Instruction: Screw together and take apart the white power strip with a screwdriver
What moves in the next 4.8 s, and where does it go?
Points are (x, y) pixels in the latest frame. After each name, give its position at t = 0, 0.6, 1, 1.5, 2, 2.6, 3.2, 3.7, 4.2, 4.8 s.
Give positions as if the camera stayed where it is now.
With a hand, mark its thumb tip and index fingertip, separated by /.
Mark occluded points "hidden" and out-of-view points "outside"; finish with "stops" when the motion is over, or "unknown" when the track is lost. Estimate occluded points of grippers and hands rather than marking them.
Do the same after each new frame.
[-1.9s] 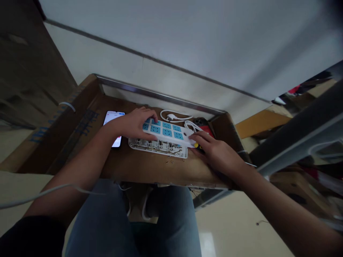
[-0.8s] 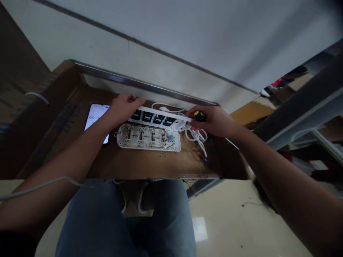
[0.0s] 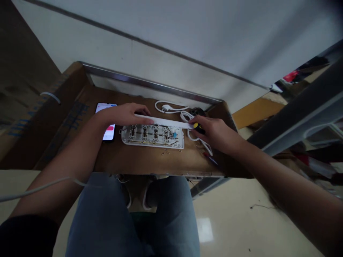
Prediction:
white power strip with blue sockets: (158, 126) (156, 129) (154, 134) stops
black and yellow screwdriver: (199, 128) (191, 131) (185, 133) (183, 133) (183, 130) (182, 131) (182, 131) (181, 131) hidden hidden
left hand: (153, 122)/(150, 117) (152, 140)/(151, 119) (148, 147)/(149, 126) (147, 147)/(149, 126) (147, 146)/(149, 126) (144, 145)/(149, 124) (146, 146)/(150, 125) (144, 147)/(150, 122) (151, 146)/(149, 119) (154, 146)/(148, 124)
right hand: (192, 131)/(189, 125) (185, 142)/(176, 120) (181, 148)/(172, 124) (181, 147)/(173, 127) (181, 145)/(171, 123) (179, 145)/(169, 123) (176, 141)/(171, 125) (174, 138)/(172, 126) (174, 136)/(174, 127) (174, 140)/(174, 130)

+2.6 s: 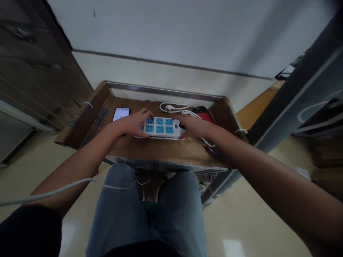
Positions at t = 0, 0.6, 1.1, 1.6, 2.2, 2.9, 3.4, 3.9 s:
white power strip with blue sockets: (156, 127) (158, 128) (157, 129) (159, 128) (158, 129) (165, 120) (164, 117) (165, 117)
black and yellow screwdriver: (183, 126) (183, 126) (182, 126) hidden hidden hidden (192, 116) (196, 113)
left hand: (148, 137)/(153, 120) (150, 138)/(154, 122) (150, 139)/(155, 120) (155, 139)/(154, 118) (158, 139)/(153, 121) (157, 122)/(148, 120) (129, 113)/(128, 108) (138, 137)/(136, 135)
right hand: (181, 139)/(171, 120) (177, 135)/(173, 122) (176, 133)/(175, 123) (175, 131)/(176, 123) (175, 134)/(177, 126) (182, 127)/(186, 120) (183, 122)/(186, 117) (183, 120)/(183, 115)

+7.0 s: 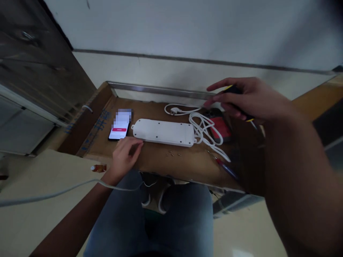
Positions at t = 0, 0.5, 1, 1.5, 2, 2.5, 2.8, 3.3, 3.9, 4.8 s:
black and yellow screwdriver: (242, 106) (284, 98) (209, 105) (198, 108) (195, 109) (206, 98) (219, 90) (227, 88) (227, 90) (228, 93)
small dark screw: hidden hidden hidden (157, 139) (150, 140) (156, 119) (163, 98) (167, 101) (167, 105) (173, 111)
left hand: (142, 146)/(144, 144) (162, 152)/(164, 152) (162, 150)/(162, 147) (156, 142)/(152, 139) (151, 138)/(145, 137) (156, 119)/(148, 121) (169, 99)/(159, 98) (166, 104)/(162, 103) (165, 107)/(167, 106) (170, 114)/(168, 112)
right hand: (212, 101)/(207, 93) (327, 39)/(294, 41) (233, 72)/(223, 83) (216, 83)/(210, 91) (213, 86)/(206, 94) (231, 77)/(220, 87) (249, 70)/(237, 84) (253, 70)/(244, 80) unknown

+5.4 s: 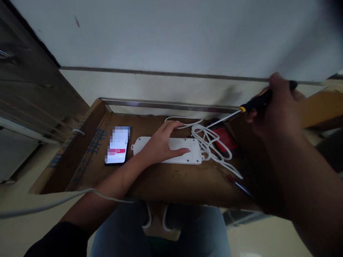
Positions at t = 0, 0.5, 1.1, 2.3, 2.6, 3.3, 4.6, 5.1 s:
black and yellow screwdriver: (245, 108) (244, 116) (238, 120) (246, 124) hidden hidden (246, 136) (245, 139)
small dark screw: (204, 128) (199, 158) (199, 160) (199, 161) hidden hidden hidden hidden
left hand: (188, 152)/(184, 127) (186, 165)/(193, 153) (190, 165)/(193, 154) (189, 160)/(192, 154) (192, 161)/(196, 153) (212, 161)/(208, 154) (211, 161)/(210, 159) (213, 163)/(207, 155)
right hand: (274, 77)/(268, 91) (264, 78)/(259, 95) (250, 85)/(252, 99) (267, 93)/(271, 76) unknown

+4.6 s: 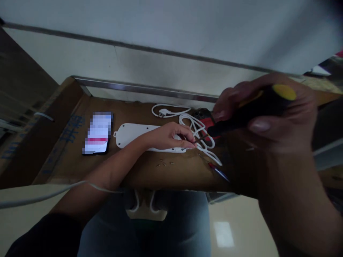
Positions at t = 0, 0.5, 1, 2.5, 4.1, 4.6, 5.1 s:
black and yellow screwdriver: (230, 123) (229, 126) (225, 120) (231, 122) hidden hidden (200, 126)
left hand: (195, 150)/(194, 148) (197, 152)/(192, 145) (200, 154)/(196, 142) (177, 154)/(187, 136) (175, 153)/(188, 137) (174, 153)/(188, 137) (176, 153)/(188, 134)
right hand: (240, 127)/(233, 99) (267, 129)/(248, 96) (286, 130)/(247, 86) (224, 130)/(259, 101) unknown

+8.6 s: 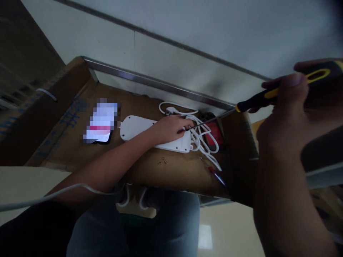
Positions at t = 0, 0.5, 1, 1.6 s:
black and yellow screwdriver: (251, 103) (256, 103) (262, 103) (258, 104)
left hand: (182, 131)/(192, 129) (186, 129)/(190, 128) (186, 127)/(192, 125) (185, 128)/(195, 122)

